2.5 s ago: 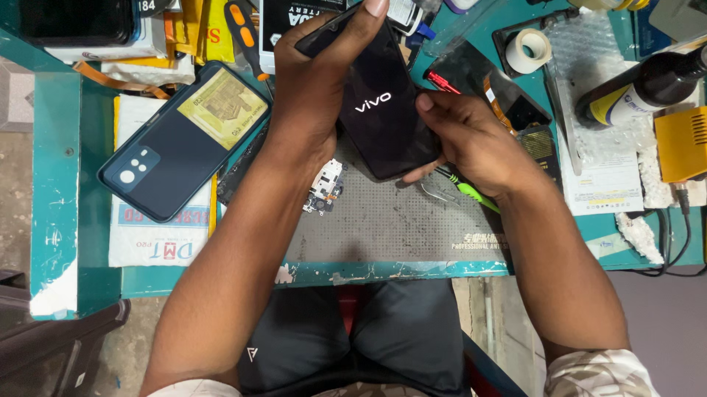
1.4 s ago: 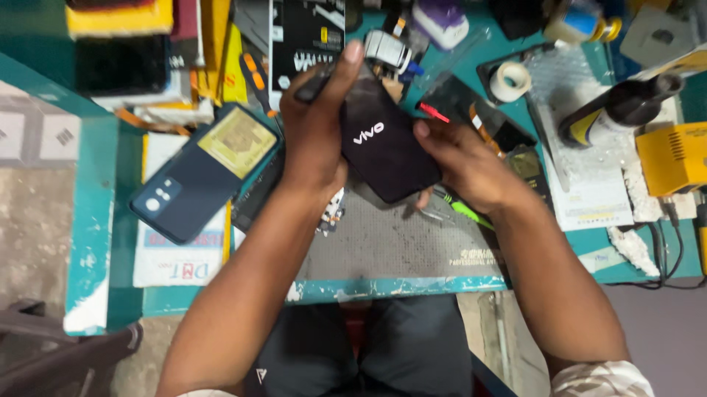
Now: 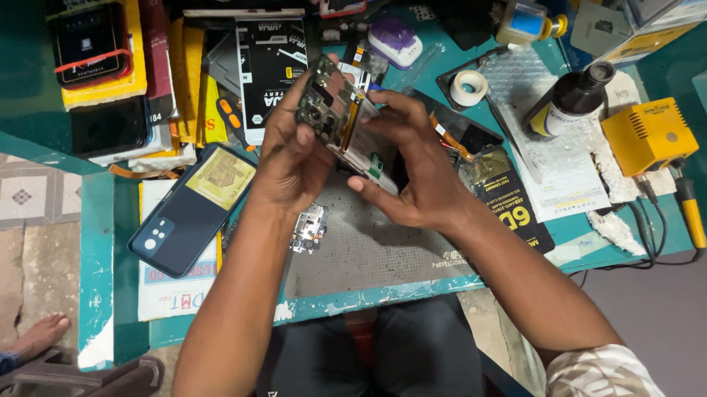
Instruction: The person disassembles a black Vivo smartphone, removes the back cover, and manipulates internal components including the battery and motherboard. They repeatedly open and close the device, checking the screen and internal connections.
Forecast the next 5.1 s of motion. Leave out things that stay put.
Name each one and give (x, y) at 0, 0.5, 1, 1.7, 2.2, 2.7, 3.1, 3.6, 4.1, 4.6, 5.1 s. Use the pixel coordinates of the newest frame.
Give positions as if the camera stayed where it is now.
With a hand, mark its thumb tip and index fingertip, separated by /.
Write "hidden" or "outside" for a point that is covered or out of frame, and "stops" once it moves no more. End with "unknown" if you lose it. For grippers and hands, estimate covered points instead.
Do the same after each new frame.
black Vivo smartphone without back cover: (359, 130) (359, 135) (355, 135) (350, 137) stops
left hand: (305, 134)/(330, 61) (318, 140)/(341, 68) (322, 142)/(338, 74) (317, 139)/(330, 73) (318, 142)/(332, 77) (307, 143)/(326, 77) (313, 143)/(328, 80) (319, 143)/(334, 77) (314, 144)/(333, 83) (301, 145)/(333, 73) (303, 145)/(334, 74)
right hand: (350, 184)/(367, 122) (353, 190)/(355, 134) (356, 188)/(354, 136) (354, 183)/(350, 132) (355, 185)/(351, 133) (350, 188)/(353, 130) (352, 189)/(348, 136) (355, 188)/(353, 136) (352, 188)/(351, 129) (352, 193)/(364, 122) (350, 193)/(361, 129)

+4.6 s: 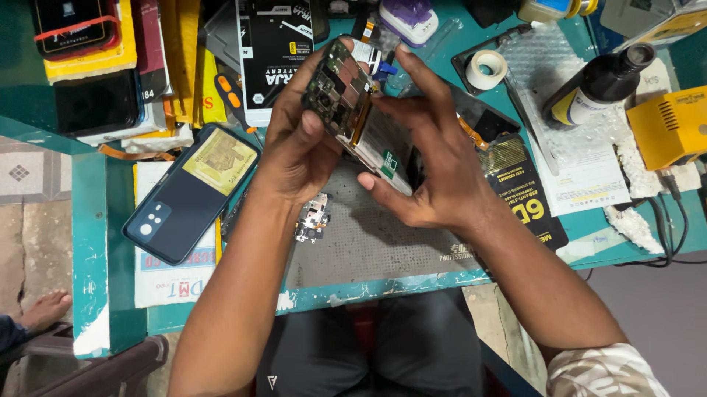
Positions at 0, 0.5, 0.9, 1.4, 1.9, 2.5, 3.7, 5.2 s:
black Vivo smartphone without back cover: (361, 119) (361, 118) (360, 122) (362, 123) (363, 122) (361, 123) (365, 120) (376, 99)
left hand: (309, 123)/(346, 43) (310, 123)/(347, 44) (309, 128)/(349, 47) (314, 139)/(348, 51) (318, 139)/(350, 54) (313, 138)/(348, 53) (321, 130)/(351, 41) (339, 98)/(328, 23)
right hand: (363, 177)/(379, 99) (360, 178)/(376, 108) (357, 180)/(366, 116) (358, 183)/(376, 99) (359, 183)/(373, 104) (353, 182)/(368, 104) (363, 178)/(379, 86) (393, 161)/(402, 62)

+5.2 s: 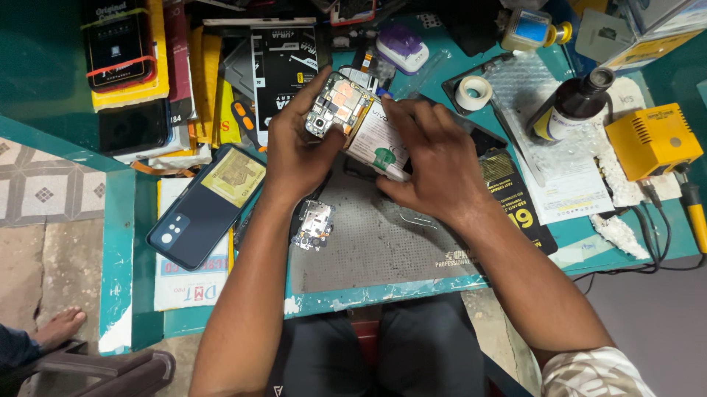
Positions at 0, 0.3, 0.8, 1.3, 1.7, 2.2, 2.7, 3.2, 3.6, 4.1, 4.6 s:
left hand: (339, 129)/(329, 70) (343, 130)/(332, 72) (347, 127)/(334, 71) (350, 129)/(332, 74) (337, 131)/(333, 65) (346, 133)/(333, 66) (342, 128)/(332, 63) (349, 129)/(336, 65) (352, 130)/(337, 66) (350, 125)/(336, 68) (353, 124)/(334, 68)

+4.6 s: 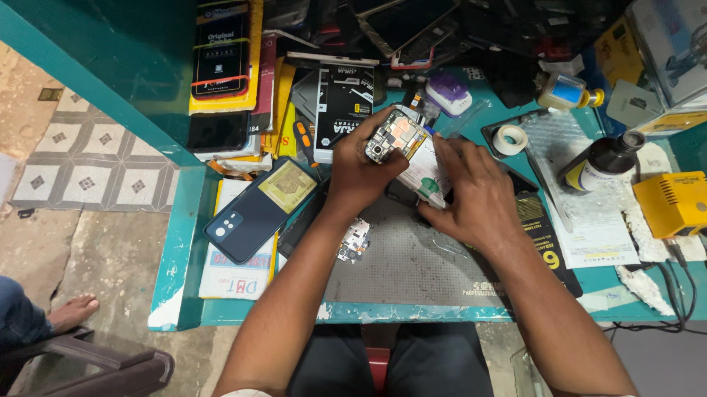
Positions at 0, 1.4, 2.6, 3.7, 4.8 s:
left hand: (404, 156)/(397, 108) (395, 159)/(396, 107) (386, 160)/(394, 107) (396, 167)/(397, 110) (395, 159)/(393, 112)

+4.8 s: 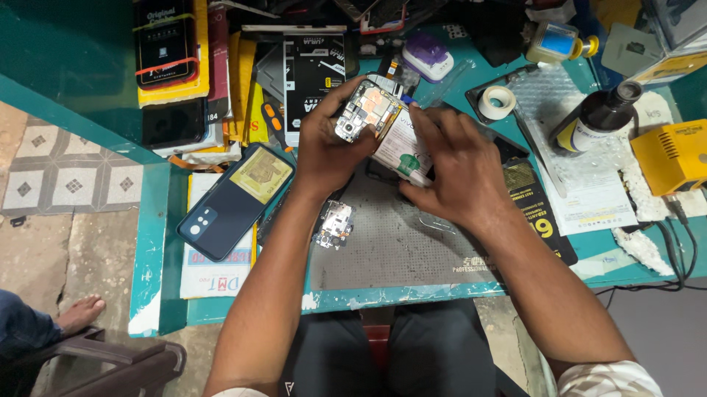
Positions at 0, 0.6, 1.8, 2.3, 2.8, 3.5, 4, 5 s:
black Vivo smartphone without back cover: (392, 133) (385, 147) (383, 151) (401, 150) (397, 152) (382, 151) (380, 169) (381, 169)
left hand: (376, 132)/(369, 79) (374, 133)/(370, 88) (367, 111)/(368, 100) (341, 99)/(372, 92) (339, 100)/(374, 92) (373, 116)/(364, 107) (377, 133)/(346, 128) (379, 137)/(345, 131)
right hand: (408, 190)/(416, 105) (403, 196)/(403, 119) (402, 199)/(398, 129) (422, 168)/(386, 154) (427, 190)/(384, 139) (395, 199)/(388, 148) (413, 170)/(409, 168) (405, 176)/(404, 172)

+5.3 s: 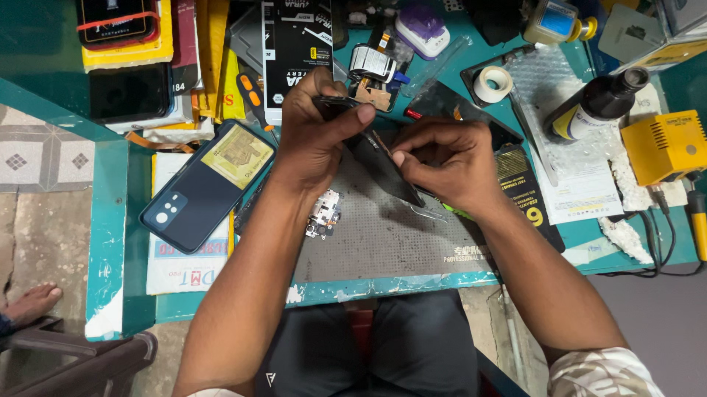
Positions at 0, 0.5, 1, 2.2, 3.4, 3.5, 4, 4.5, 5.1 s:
black Vivo smartphone without back cover: (371, 149) (372, 149) (366, 141) (380, 111) (383, 111) (384, 110) (388, 102) (381, 106) (368, 125)
left hand: (372, 111)/(330, 104) (372, 111)/(331, 103) (355, 91)/(332, 87) (352, 83)/(361, 46) (328, 63)/(362, 78) (325, 67)/(361, 74) (379, 104)/(372, 75) (318, 61)/(358, 84) (296, 60)/(374, 66)
right hand: (398, 159)/(398, 153) (398, 157)/(399, 151) (395, 163)/(390, 125) (446, 92)/(383, 117) (440, 101)/(390, 110) (440, 99)/(387, 109) (465, 100)/(386, 113) (391, 170)/(386, 125) (417, 114)/(372, 129)

